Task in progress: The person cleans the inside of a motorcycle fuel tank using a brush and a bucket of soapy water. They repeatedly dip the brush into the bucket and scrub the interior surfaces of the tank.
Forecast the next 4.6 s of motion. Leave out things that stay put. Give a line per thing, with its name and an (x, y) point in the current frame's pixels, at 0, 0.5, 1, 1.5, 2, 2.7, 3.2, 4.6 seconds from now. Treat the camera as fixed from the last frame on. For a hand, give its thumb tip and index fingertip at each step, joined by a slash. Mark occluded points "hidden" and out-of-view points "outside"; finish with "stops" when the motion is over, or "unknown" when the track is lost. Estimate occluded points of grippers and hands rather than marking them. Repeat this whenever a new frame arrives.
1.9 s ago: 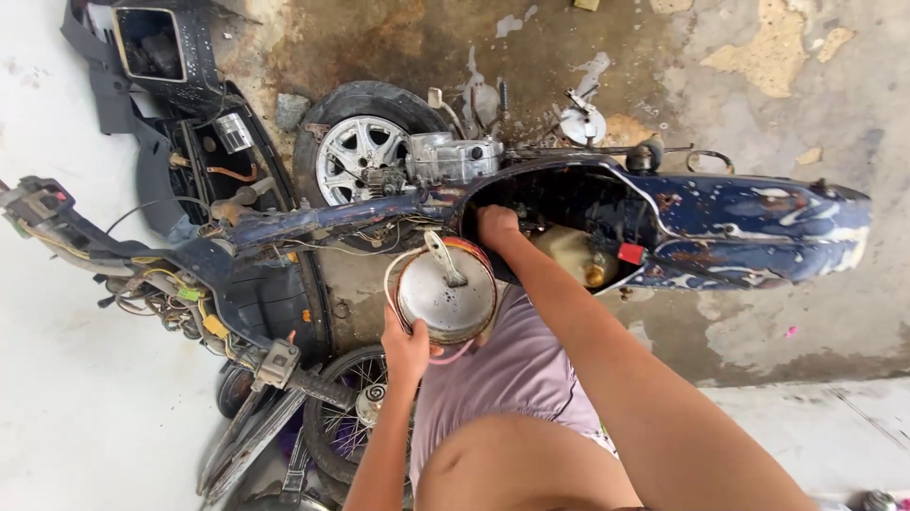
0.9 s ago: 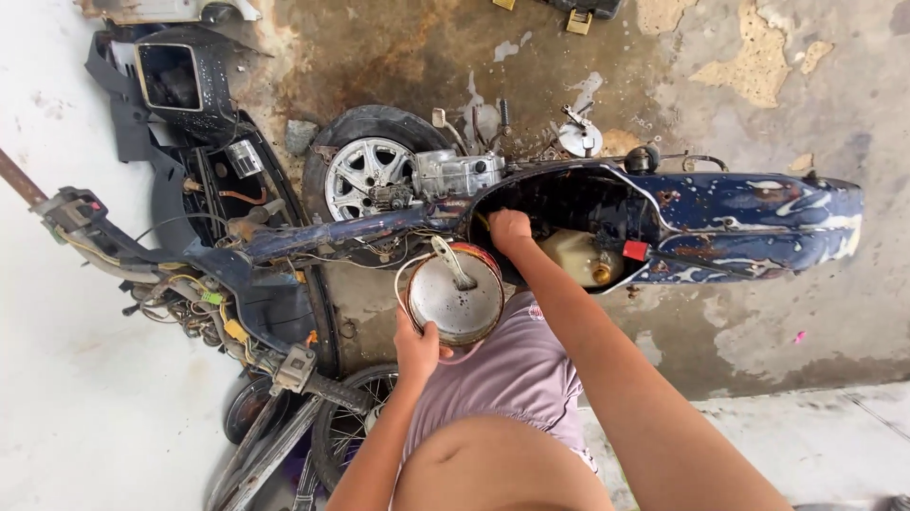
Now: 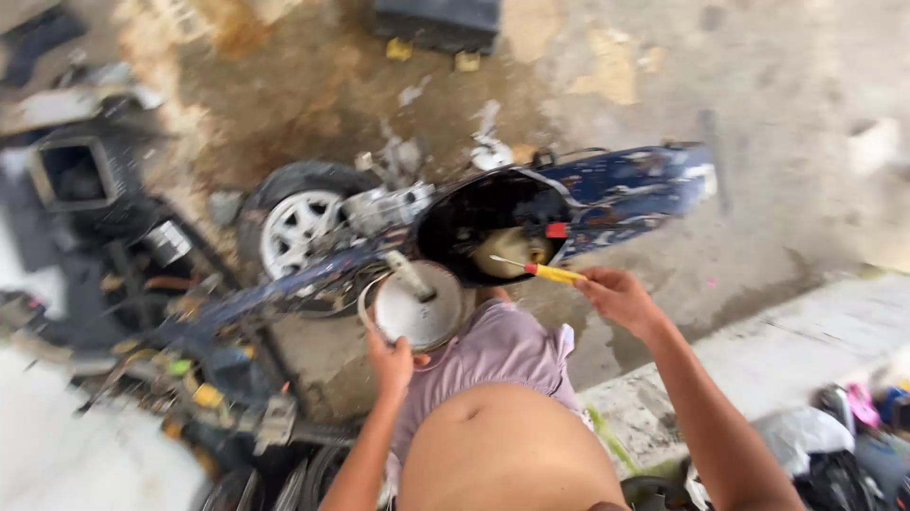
black brush with red band: (560, 230) (560, 230) (566, 224) (409, 310) (455, 220) (456, 215) (461, 223) (444, 217)
right hand: (580, 284)/(575, 282) (611, 268)/(623, 241) (610, 240)/(609, 226) (442, 307)/(447, 310) (476, 225)/(480, 230) (478, 220)/(485, 223) (486, 225)/(486, 230) (458, 217)/(465, 220)

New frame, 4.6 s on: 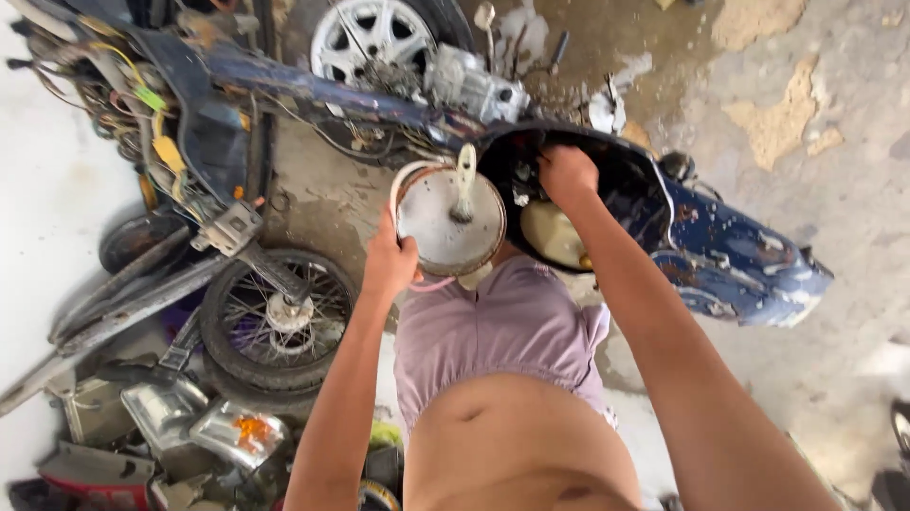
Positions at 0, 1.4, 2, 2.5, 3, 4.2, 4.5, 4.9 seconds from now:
black brush with red band: (528, 148) (537, 148) (512, 159) (460, 242) (574, 205) (506, 203) (495, 188) (503, 196)
left hand: (408, 241)/(388, 208) (404, 240)/(385, 207) (408, 243)/(390, 203) (418, 257)/(395, 209) (404, 241)/(388, 204) stops
right hand: (541, 158)/(545, 166) (548, 165)/(549, 167) (527, 170)/(526, 167) (499, 275)/(490, 270) (621, 239)/(609, 226) (523, 228)/(522, 230) (509, 211)/(508, 208) (519, 222)/(515, 227)

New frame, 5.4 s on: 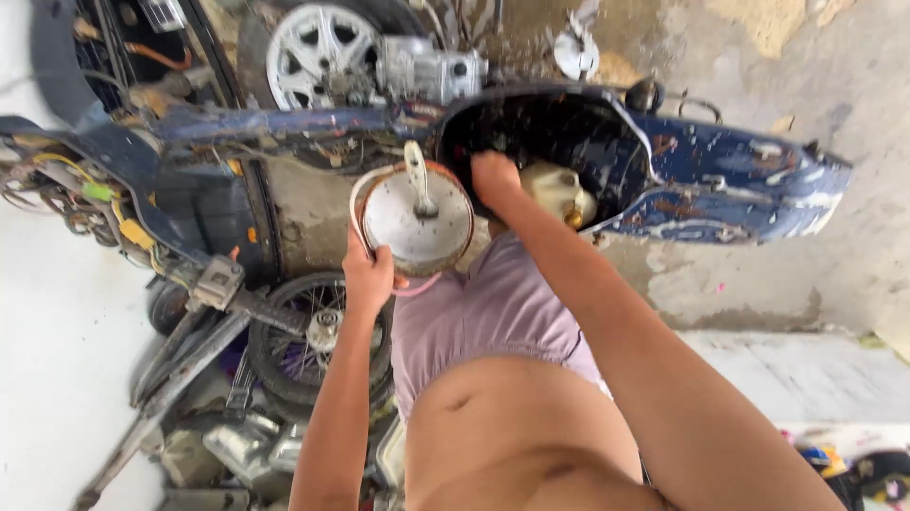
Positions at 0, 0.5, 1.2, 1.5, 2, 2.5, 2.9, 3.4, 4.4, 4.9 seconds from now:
black brush with red band: (464, 153) (473, 166) (476, 165) (467, 161) (473, 164) (471, 166) (489, 183) (509, 184) (595, 186) (503, 285)
right hand: (483, 169)/(481, 175) (495, 185)/(496, 190) (499, 190)/(496, 179) (486, 180)/(484, 184) (485, 189)/(485, 179) (485, 186)/(486, 190) (508, 206)/(507, 207) (495, 177)/(497, 182) (649, 273)/(604, 221) (567, 296)/(545, 291)

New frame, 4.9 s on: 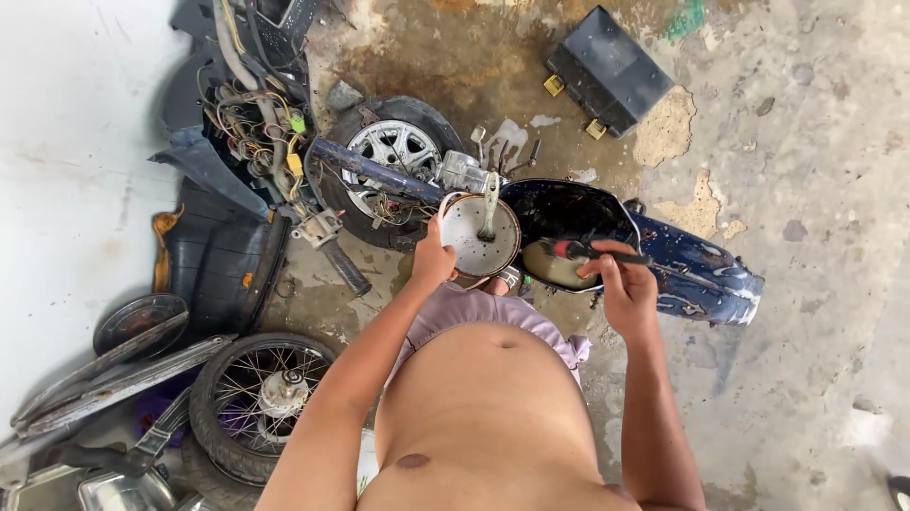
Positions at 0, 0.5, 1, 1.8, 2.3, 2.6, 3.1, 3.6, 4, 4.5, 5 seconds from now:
black brush with red band: (566, 248) (471, 268) (567, 221) (530, 213) (530, 211) (519, 226) (524, 208) (520, 216) (515, 219) (513, 223) (509, 217)
left hand: (449, 247)/(439, 219) (435, 249)/(427, 222) stops
right hand: (611, 259)/(597, 253) (459, 268)/(466, 263) (587, 220)/(571, 215) (535, 215)/(525, 214) (523, 213)/(521, 214) (512, 232)/(507, 227) (512, 211)/(512, 209) (511, 234)/(509, 234) (509, 236)/(506, 235) (511, 242)/(511, 241) (504, 222)/(501, 221)

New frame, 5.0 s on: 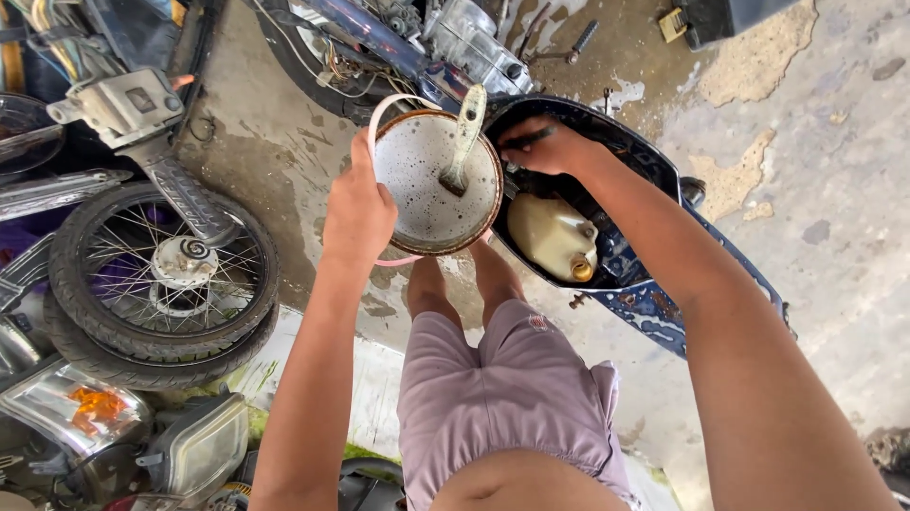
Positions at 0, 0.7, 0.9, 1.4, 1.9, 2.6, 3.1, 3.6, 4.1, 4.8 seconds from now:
small bucket of soapy water: (435, 183) (439, 182) (438, 178) (453, 174) (433, 182) (422, 181) (418, 171) (422, 176) (412, 187) (429, 175)
black brush with red band: (513, 143) (557, 161) (604, 211) (444, 225) (432, 184) (557, 139) (541, 131) (543, 143) (563, 164) (594, 161)
white-handled paintbrush: (465, 136) (469, 134) (468, 133) (486, 127) (471, 136) (449, 132) (439, 129) (446, 134) (439, 142) (461, 129)
left hand: (372, 188)/(368, 136) (375, 187)/(369, 136) (378, 186)/(368, 134) (391, 193)/(380, 132) (376, 188)/(363, 127) (377, 192)/(368, 129) (363, 189)/(356, 126) (369, 187)/(365, 120) stops
right hand: (503, 150)/(499, 145) (538, 171)/(537, 160) (604, 210)/(600, 197) (429, 251)/(427, 235) (444, 221)/(453, 223) (541, 151)/(534, 146) (542, 159)/(535, 154) (536, 176)/(530, 171) (545, 190)/(546, 185) (558, 188)/(563, 182)

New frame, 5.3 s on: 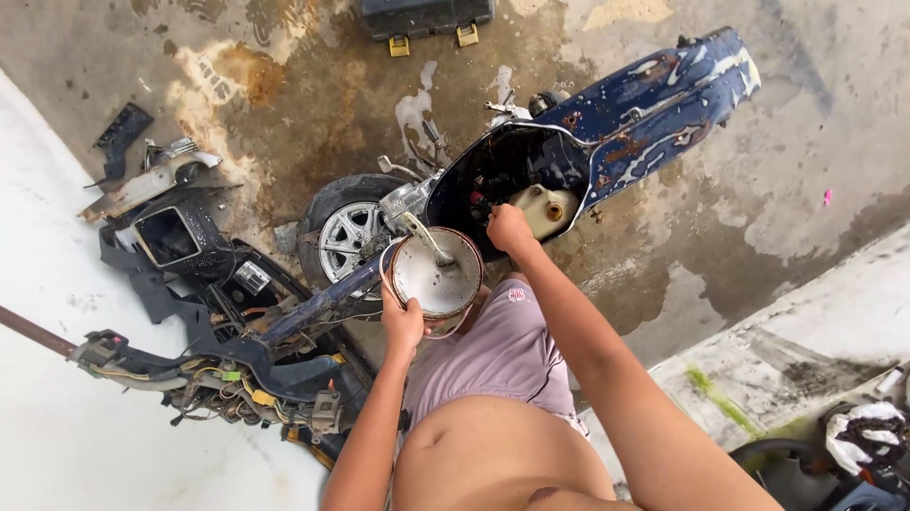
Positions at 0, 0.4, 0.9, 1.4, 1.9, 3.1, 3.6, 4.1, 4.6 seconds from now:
black brush with red band: (479, 200) (458, 292) (537, 151) (541, 155) (505, 171) (512, 156) (493, 190) (457, 282) (507, 166)
right hand: (495, 213)/(496, 206) (485, 296)/(488, 299) (557, 190)/(551, 182) (538, 188)/(537, 178) (523, 195)/(524, 182) (521, 174)/(521, 165) (517, 217)/(513, 212) (494, 295)/(491, 292) (527, 173)/(526, 175)

